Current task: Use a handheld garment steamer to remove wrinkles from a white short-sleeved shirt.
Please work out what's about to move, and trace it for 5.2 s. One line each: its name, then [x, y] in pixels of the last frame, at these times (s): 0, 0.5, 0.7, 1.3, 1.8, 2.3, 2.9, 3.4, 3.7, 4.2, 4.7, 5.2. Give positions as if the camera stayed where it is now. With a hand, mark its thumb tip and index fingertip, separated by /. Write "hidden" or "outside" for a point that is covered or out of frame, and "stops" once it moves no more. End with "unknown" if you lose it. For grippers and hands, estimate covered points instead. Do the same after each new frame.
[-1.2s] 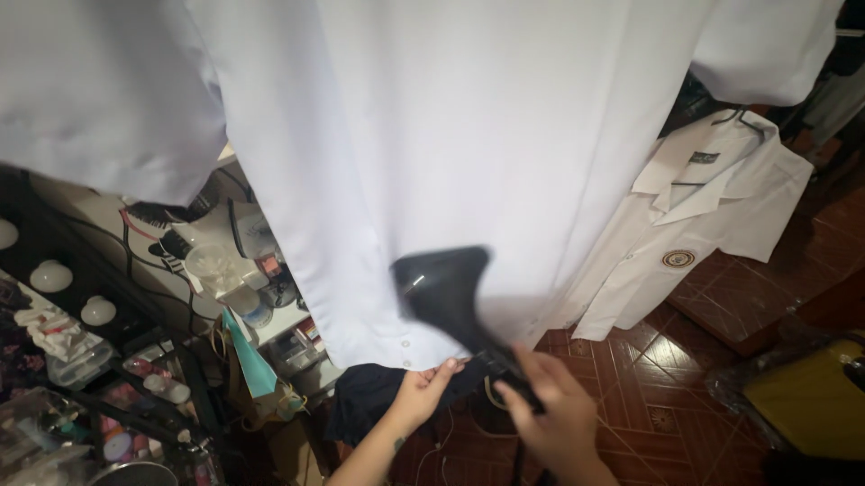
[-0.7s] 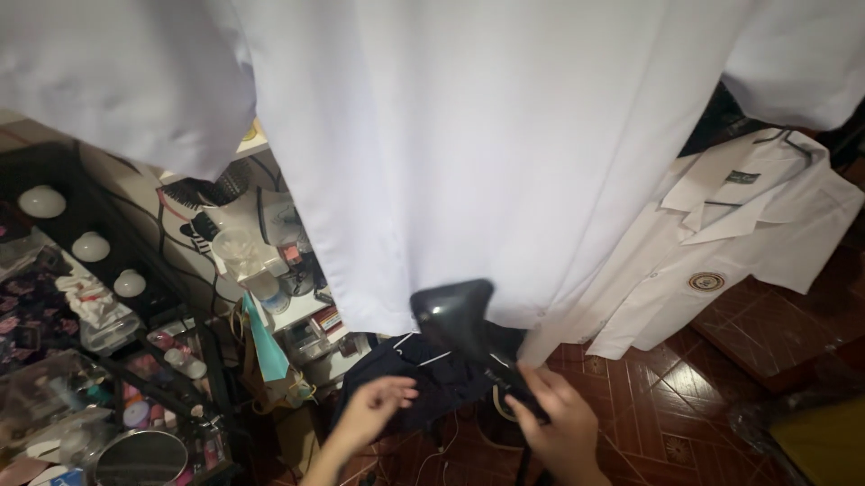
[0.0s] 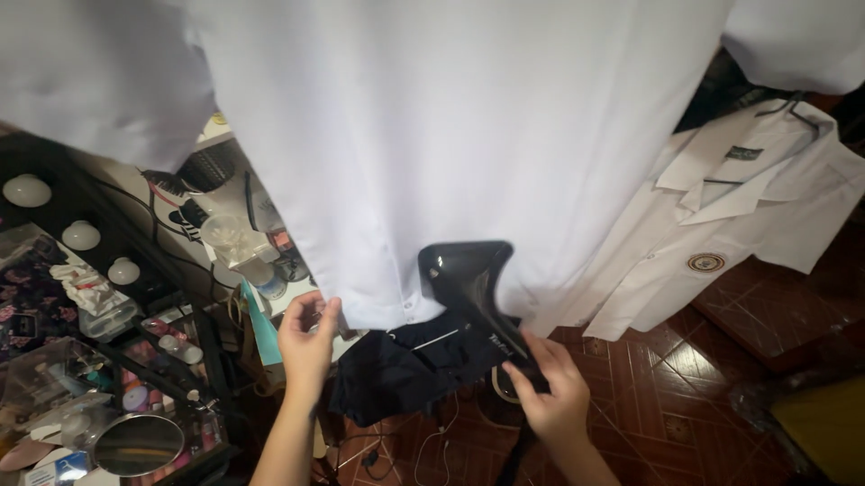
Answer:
black handheld garment steamer head: [473, 290] [488, 276] [478, 321] [486, 300] [487, 288] [462, 310] [481, 294] [536, 301] [636, 241] [553, 218] [597, 129] [547, 240]
plain white short-sleeved shirt: [439, 121] [435, 123] [435, 121] [440, 122] [440, 122] [435, 121] [427, 100] [425, 82] [448, 90] [427, 97] [434, 81] [452, 69]
left hand: [336, 303]/[326, 294] [318, 306]/[311, 300] [317, 309]/[309, 301] [312, 309]/[307, 301] [313, 307]/[307, 299] [311, 308]/[306, 300] [306, 311]/[297, 301] [386, 260]/[361, 236] [336, 251]/[329, 246] [265, 272]/[253, 264] [292, 301]/[276, 298] [311, 284]/[301, 283]
right hand: [507, 368]/[526, 334] [516, 356]/[536, 327] [510, 381]/[523, 349] [516, 371]/[529, 340] [515, 362]/[531, 330] [507, 369]/[515, 336] [525, 365]/[539, 332] [576, 379]/[597, 343] [659, 335]/[703, 294] [599, 308]/[627, 264] [641, 230]/[671, 180] [601, 297]/[611, 261]

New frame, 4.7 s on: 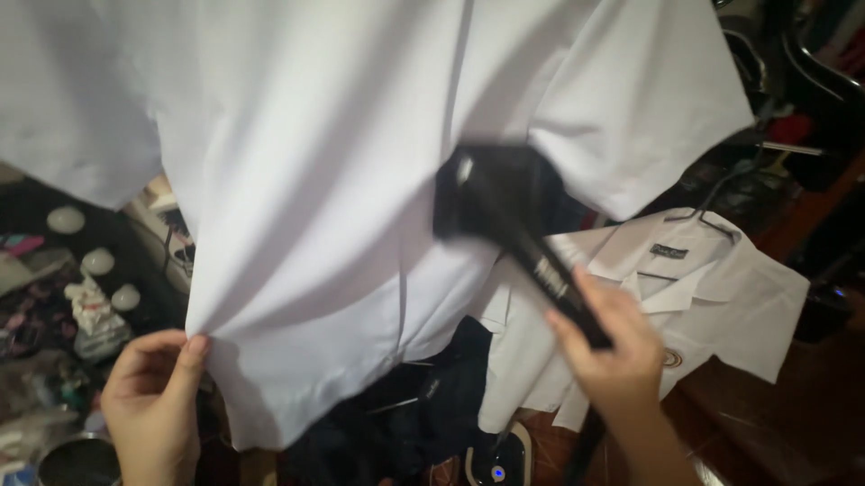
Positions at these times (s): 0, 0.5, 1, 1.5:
black handheld garment steamer head: [507, 212] [480, 313] [466, 345] [465, 345]
plain white short-sleeved shirt: [365, 155] [380, 147] [381, 167] [364, 175]
left hand: [200, 340]/[186, 334] [218, 326]/[209, 324] [221, 319]/[212, 318] [234, 323]/[225, 321]
right hand: [546, 315]/[572, 268] [529, 381]/[539, 344] [512, 408]/[523, 371] [508, 405]/[517, 371]

